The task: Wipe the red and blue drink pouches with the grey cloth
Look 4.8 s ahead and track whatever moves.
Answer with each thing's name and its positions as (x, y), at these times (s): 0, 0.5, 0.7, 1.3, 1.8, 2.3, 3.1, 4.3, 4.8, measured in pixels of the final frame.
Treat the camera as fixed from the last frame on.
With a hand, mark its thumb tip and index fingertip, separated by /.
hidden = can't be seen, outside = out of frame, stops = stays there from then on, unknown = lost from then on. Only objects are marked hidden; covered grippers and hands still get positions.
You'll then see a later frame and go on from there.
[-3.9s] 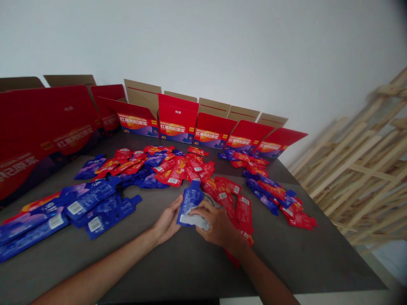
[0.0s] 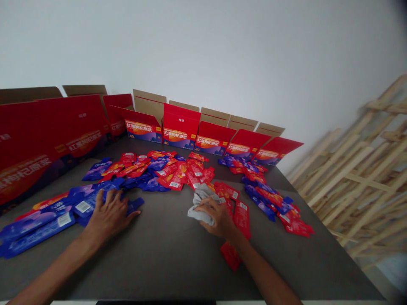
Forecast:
blue drink pouch: (124, 209) (158, 205) (179, 211) (187, 215) (183, 211) (190, 222) (183, 218) (186, 209) (187, 222)
left hand: (140, 210)/(130, 206) (163, 196)/(168, 190) (174, 192)/(189, 197) (186, 198)/(195, 203) (179, 194)/(192, 195) (190, 203)/(198, 207) (187, 199)/(195, 200) (184, 196)/(192, 192) (187, 202)/(196, 199)
right hand: (201, 221)/(195, 210) (204, 213)/(202, 204) (200, 212)/(198, 205) (194, 223)/(189, 213) (193, 233)/(186, 221) (199, 216)/(196, 206) (206, 209)/(203, 201) (192, 229)/(186, 218) (195, 227)/(187, 213)

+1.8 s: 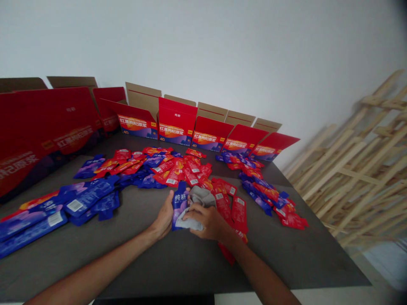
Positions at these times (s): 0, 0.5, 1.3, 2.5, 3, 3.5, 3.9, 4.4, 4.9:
grey cloth: (197, 208) (199, 203) (201, 201) (198, 207) (199, 206) (200, 204) (198, 211) (198, 204) (198, 207)
blue drink pouch: (180, 208) (187, 219) (180, 215) (182, 205) (184, 218) (188, 219) (178, 211) (182, 218) (180, 211)
left hand: (176, 191)/(189, 192) (187, 200)/(195, 204) (184, 196)/(192, 197) (180, 192)/(189, 189) (184, 199)/(193, 195) (186, 200)/(194, 196) (178, 193)/(185, 190) (186, 198)/(193, 196) (180, 192)/(187, 190)
right hand: (190, 229)/(183, 218) (196, 212)/(193, 202) (203, 206)/(200, 197) (189, 225)/(183, 215) (193, 223)/(184, 210) (196, 215)/(189, 203) (189, 236)/(180, 223) (194, 216)/(188, 204) (190, 223)/(184, 212)

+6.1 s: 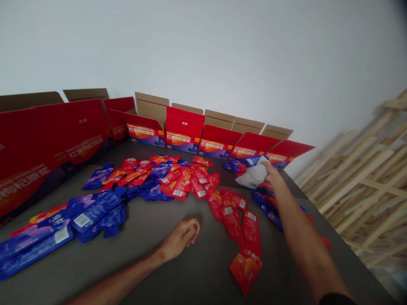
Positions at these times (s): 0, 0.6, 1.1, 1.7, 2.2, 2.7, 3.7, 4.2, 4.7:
grey cloth: hidden (247, 177) (250, 193) (227, 211) (214, 217) (204, 224) (207, 224) (207, 228) (208, 224)
blue drink pouch: (97, 210) (97, 210) (104, 205) (107, 203) (146, 211) (190, 219) (193, 230) (191, 225) (191, 227)
left hand: (199, 223)/(197, 237) (197, 230)/(200, 241) (127, 202)/(116, 190) (119, 204)/(109, 189) unknown

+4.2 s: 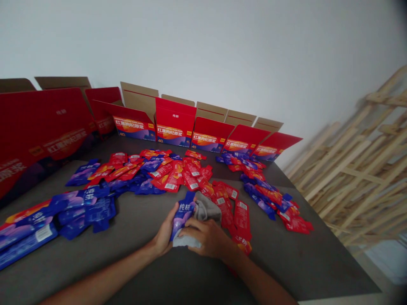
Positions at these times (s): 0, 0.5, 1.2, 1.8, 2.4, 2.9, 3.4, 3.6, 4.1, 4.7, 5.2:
grey cloth: (199, 219) (200, 215) (201, 214) (208, 207) (200, 216) (202, 213) (201, 217) (199, 215) (202, 219) (202, 218) (200, 213)
blue drink pouch: (183, 217) (183, 218) (184, 220) (183, 217) (187, 220) (190, 223) (186, 216) (189, 224) (188, 218) (188, 218) (190, 224)
right hand: (188, 246)/(180, 233) (193, 230)/(188, 218) (199, 220)/(194, 209) (214, 207)/(211, 198) (192, 234)/(184, 221) (196, 225)/(190, 212) (191, 243)/(182, 229) (196, 227)/(189, 213) (192, 241)/(183, 228) (192, 242)/(184, 228) (198, 223)/(191, 211)

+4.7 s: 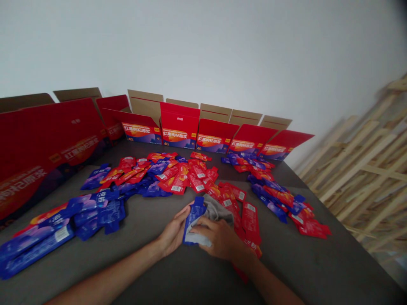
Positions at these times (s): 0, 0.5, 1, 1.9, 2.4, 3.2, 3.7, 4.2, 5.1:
grey cloth: (209, 220) (206, 215) (208, 220) (208, 223) (232, 209) (270, 170) (257, 165) (217, 207) (211, 217)
blue drink pouch: (194, 220) (196, 226) (195, 220) (193, 217) (222, 187) hidden hidden hidden hidden
red drink pouch: (180, 181) (180, 181) (180, 181) (180, 181) (180, 181) (180, 181) (180, 181) (180, 181) (175, 200)
left hand: (192, 208)/(197, 202) (195, 211)/(200, 204) (193, 209)/(198, 202) (189, 205)/(192, 197) (190, 205)/(198, 197) (190, 209)/(201, 202) (199, 225)/(208, 229) (172, 201)/(178, 191) (178, 209)/(173, 192)
right hand: (199, 245)/(191, 230) (205, 225)/(197, 213) (200, 243)/(191, 229) (202, 229)/(197, 219) (231, 193)/(228, 190) (254, 165)/(253, 163) (256, 165)/(256, 158) (219, 222)/(214, 212) (211, 239)/(203, 227)

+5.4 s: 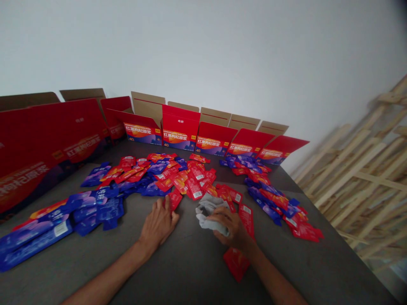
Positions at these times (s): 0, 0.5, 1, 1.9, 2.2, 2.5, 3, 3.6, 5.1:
grey cloth: (211, 213) (219, 209) (205, 217) (209, 208) (209, 213) (209, 212) (213, 210) (207, 214) (208, 219)
red drink pouch: (172, 201) (192, 220) (190, 214) (195, 226) (193, 223) (194, 222) (193, 213) (191, 216) (193, 216)
left hand: (173, 211)/(169, 196) (186, 217)/(203, 224) (184, 213)/(196, 212) (187, 221)/(203, 212) (186, 217)/(201, 211) (186, 217)/(200, 210) (193, 218)/(192, 199) (188, 209)/(193, 203) (191, 213)/(197, 205)
right hand: (213, 230)/(207, 218) (225, 213)/(224, 205) (196, 240)/(188, 229) (211, 215)/(206, 205) (203, 229)/(197, 217) (205, 226)/(198, 215) (215, 213)/(211, 204) (199, 234)/(191, 225) (196, 244)/(187, 233)

